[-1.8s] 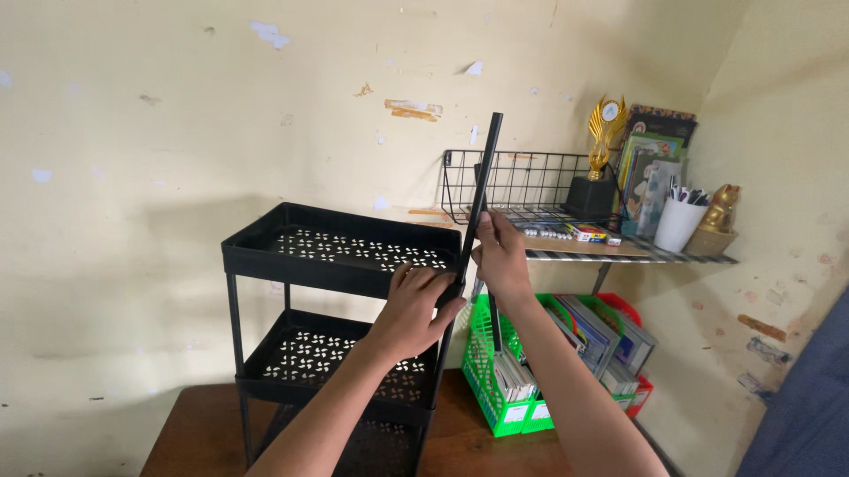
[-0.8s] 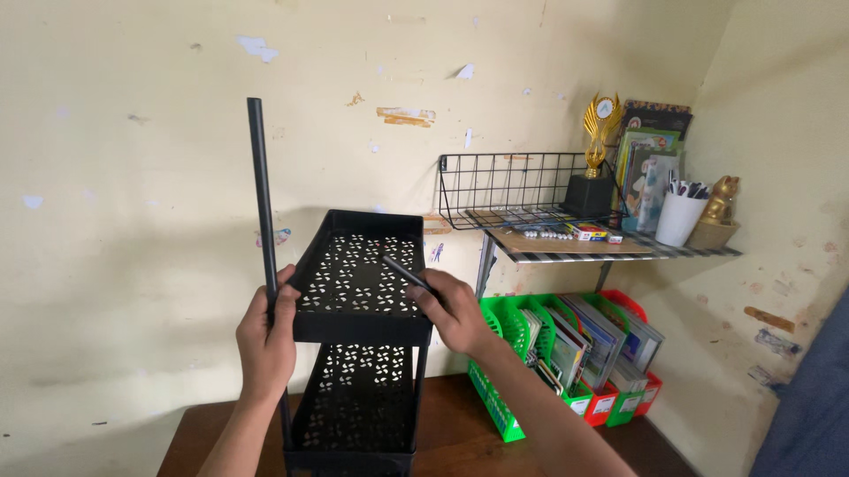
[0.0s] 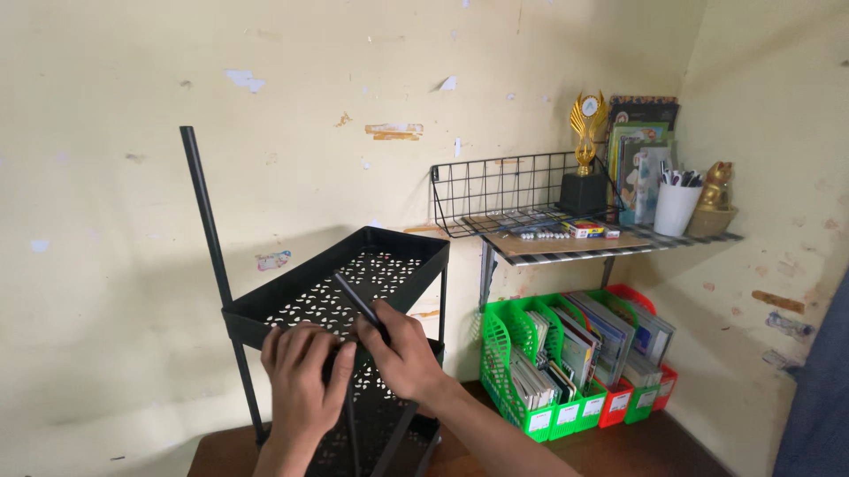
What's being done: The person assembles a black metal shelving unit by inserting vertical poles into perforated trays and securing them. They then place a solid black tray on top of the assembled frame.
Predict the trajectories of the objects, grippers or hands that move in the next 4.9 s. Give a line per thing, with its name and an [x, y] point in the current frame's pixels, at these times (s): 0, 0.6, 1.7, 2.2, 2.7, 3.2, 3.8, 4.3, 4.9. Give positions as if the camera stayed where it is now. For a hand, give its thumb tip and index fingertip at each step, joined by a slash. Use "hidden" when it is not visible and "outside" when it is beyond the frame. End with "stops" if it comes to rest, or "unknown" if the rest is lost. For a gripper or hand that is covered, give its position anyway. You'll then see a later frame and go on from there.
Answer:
black tiered shelving cart: [352, 391] [346, 394] [318, 395] [316, 409] [319, 410] [324, 410] [320, 399] [331, 410] [325, 406]
black metal pole: [367, 311] [445, 270] [414, 362] [460, 208] [437, 208] [430, 212] stops
left hand: [356, 343]/[339, 342] [229, 326]/[244, 335] [399, 337]/[388, 323] [436, 338]/[416, 308] [423, 323]/[416, 339] [426, 340]/[421, 334] [425, 336]/[416, 330] [403, 342]/[373, 333] [399, 339]/[371, 330]
right hand: [364, 323]/[370, 331] [442, 280]/[451, 281] [426, 343]/[407, 313] [447, 169]/[465, 221] [397, 212]/[437, 241] [401, 241]/[432, 266] [402, 246]/[436, 268] [406, 256]/[444, 272] [413, 198]/[425, 231]

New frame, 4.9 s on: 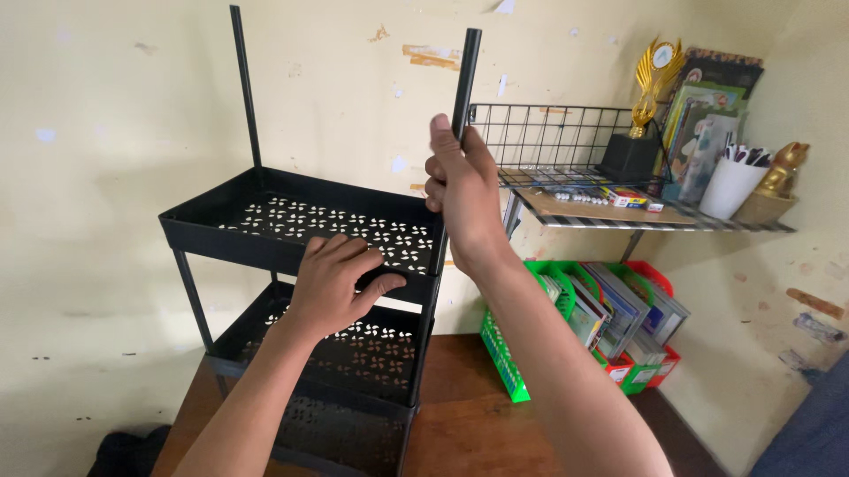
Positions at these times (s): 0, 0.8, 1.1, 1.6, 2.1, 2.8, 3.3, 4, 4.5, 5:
black tiered shelving cart: [321, 342] [319, 338] [319, 343] [313, 339] [316, 342] [311, 340] [314, 338] [304, 329] [310, 335] [316, 344]
black metal pole: [455, 148] [448, 150] [449, 154] [440, 147] [450, 157] [444, 149] [446, 158] [442, 178] [441, 171] [441, 161]
right hand: [434, 126]/[444, 168] [432, 130]/[434, 178] [431, 145]/[456, 178] outside/[454, 70] [473, 14]/[481, 76] outside/[474, 67] [421, 175]/[433, 226] [412, 189]/[410, 239] [403, 184]/[429, 222] [469, 114]/[451, 179]

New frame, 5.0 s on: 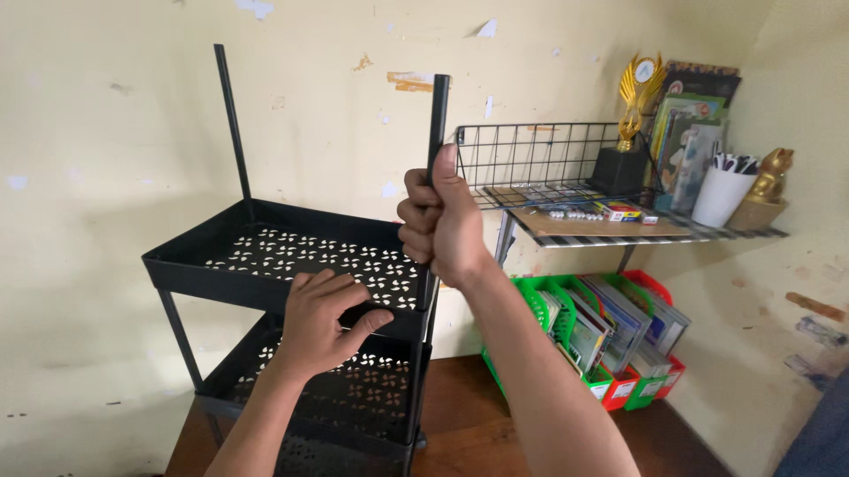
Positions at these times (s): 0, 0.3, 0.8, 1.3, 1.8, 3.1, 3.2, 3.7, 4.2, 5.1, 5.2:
black metal pole: [432, 188] [433, 189] [429, 193] [423, 198] [429, 201] [410, 206] stops
left hand: [392, 320]/[360, 314] [393, 319]/[356, 315] [392, 321]/[357, 316] [389, 320]/[360, 309] [391, 318]/[357, 312] outside outside outside outside outside outside
right hand: [458, 143]/[443, 206] [450, 154]/[435, 214] [457, 147]/[435, 209] [443, 58]/[437, 125] [460, 54]/[450, 124] outside/[371, 462] outside outside outside outside outside

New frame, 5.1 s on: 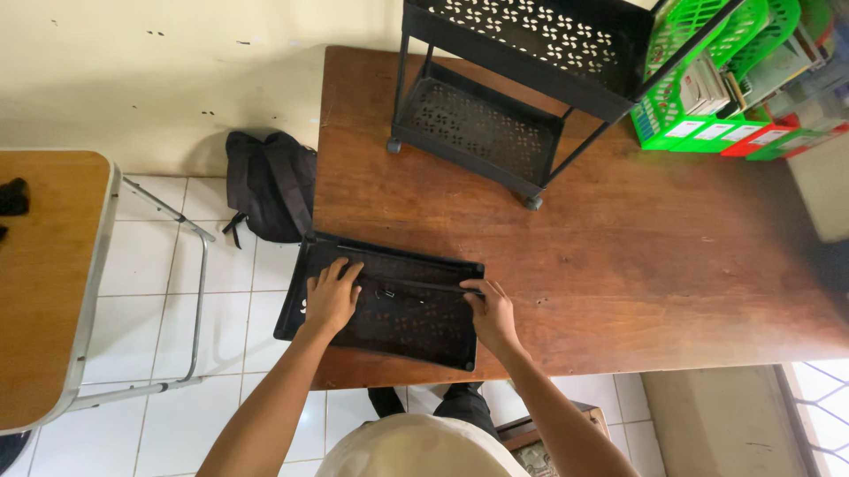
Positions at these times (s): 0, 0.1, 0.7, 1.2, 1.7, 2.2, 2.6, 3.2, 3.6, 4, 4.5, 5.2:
black tiered shelving cart: [524, 46] [524, 46] [524, 46] [524, 46] [524, 46] [524, 46] [532, 38] [536, 37] [556, 44] [567, 48] [564, 42] [527, 48]
black metal pole: [414, 284] [421, 285] [503, 241] [613, 159] [752, 19] outside outside outside outside outside outside outside
left hand: [357, 288]/[359, 264] [360, 288]/[363, 271] [451, 274]/[451, 254] [567, 229]/[567, 218] [704, 109]/[712, 60] outside outside outside outside outside outside outside
right hand: [470, 295]/[467, 283] [472, 291]/[473, 281] [561, 229]/[555, 219] [625, 195]/[616, 176] [780, 96]/[766, 69] outside outside outside outside outside outside outside

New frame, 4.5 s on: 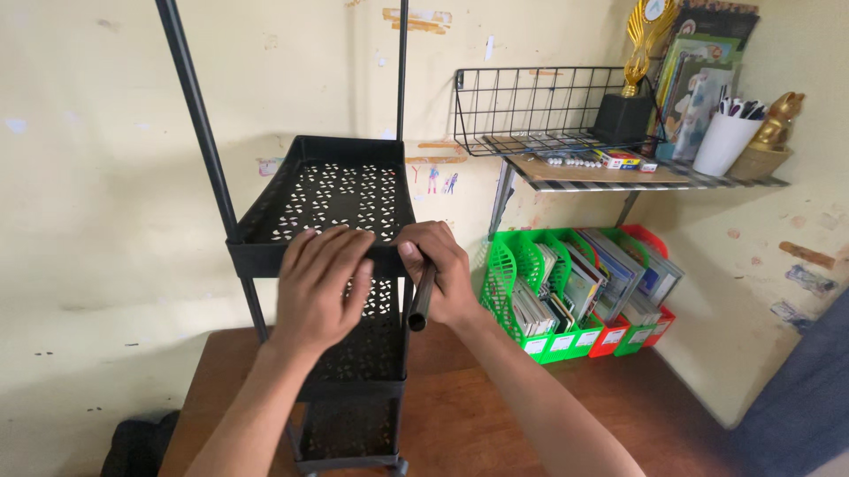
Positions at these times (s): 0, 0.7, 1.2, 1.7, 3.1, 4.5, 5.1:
black tiered shelving cart: [342, 318] [320, 325] [335, 328] [335, 333] [340, 332] [327, 331] [340, 328]
black metal pole: [196, 113] [113, 104] [129, 85] [159, 80] [308, 72] [410, 69] [477, 95]
black metal pole: [423, 294] [355, 260] [396, 212] [398, 269] [450, 280] [411, 296] [378, 256]
left hand: [364, 257]/[357, 229] [289, 247]/[283, 259] [190, 238]/[207, 245] [138, 224]/[155, 218] [370, 249]/[361, 264] [351, 272]/[343, 272] [183, 253]/[218, 266]
right hand: [401, 244]/[398, 242] [369, 243]/[349, 223] [422, 216]/[413, 195] [442, 242]/[432, 215] [458, 242]/[444, 227] [386, 259]/[367, 240] [402, 240]/[392, 218]

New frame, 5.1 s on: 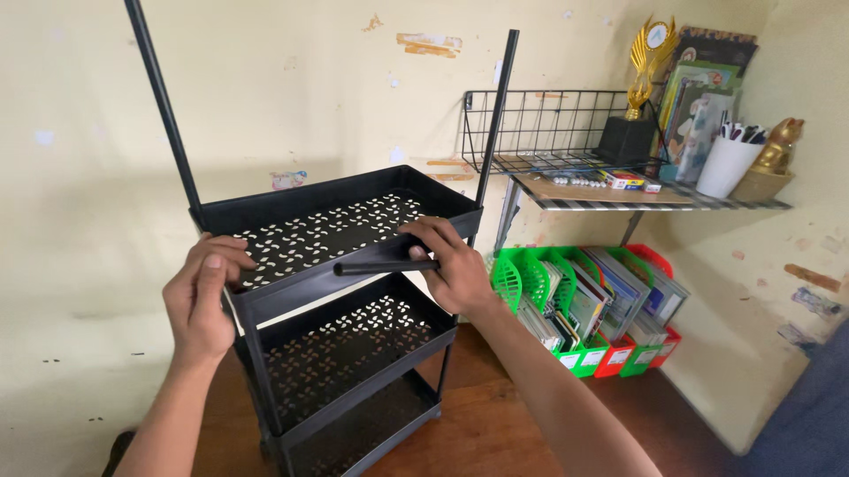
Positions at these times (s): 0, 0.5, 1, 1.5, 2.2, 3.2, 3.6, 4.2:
black tiered shelving cart: [348, 338] [328, 340] [318, 341] [315, 340] [316, 350] stops
black metal pole: [496, 117] [398, 130] stops
black metal pole: [391, 266] [380, 137] [305, 156] [295, 155] [301, 167] [319, 170] [305, 157] [315, 145]
left hand: [211, 256]/[240, 271] [246, 278]/[265, 285] [293, 299]/[295, 284] [306, 300]/[305, 286] [319, 310]/[309, 292] [321, 313]/[302, 297] stops
right hand: [415, 251]/[405, 230] [398, 138]/[341, 167] [305, 147]/[311, 199] [252, 167]/[294, 205] [271, 173]/[321, 219] [282, 211]/[307, 253] [283, 137]/[300, 177] [279, 121]/[304, 176]

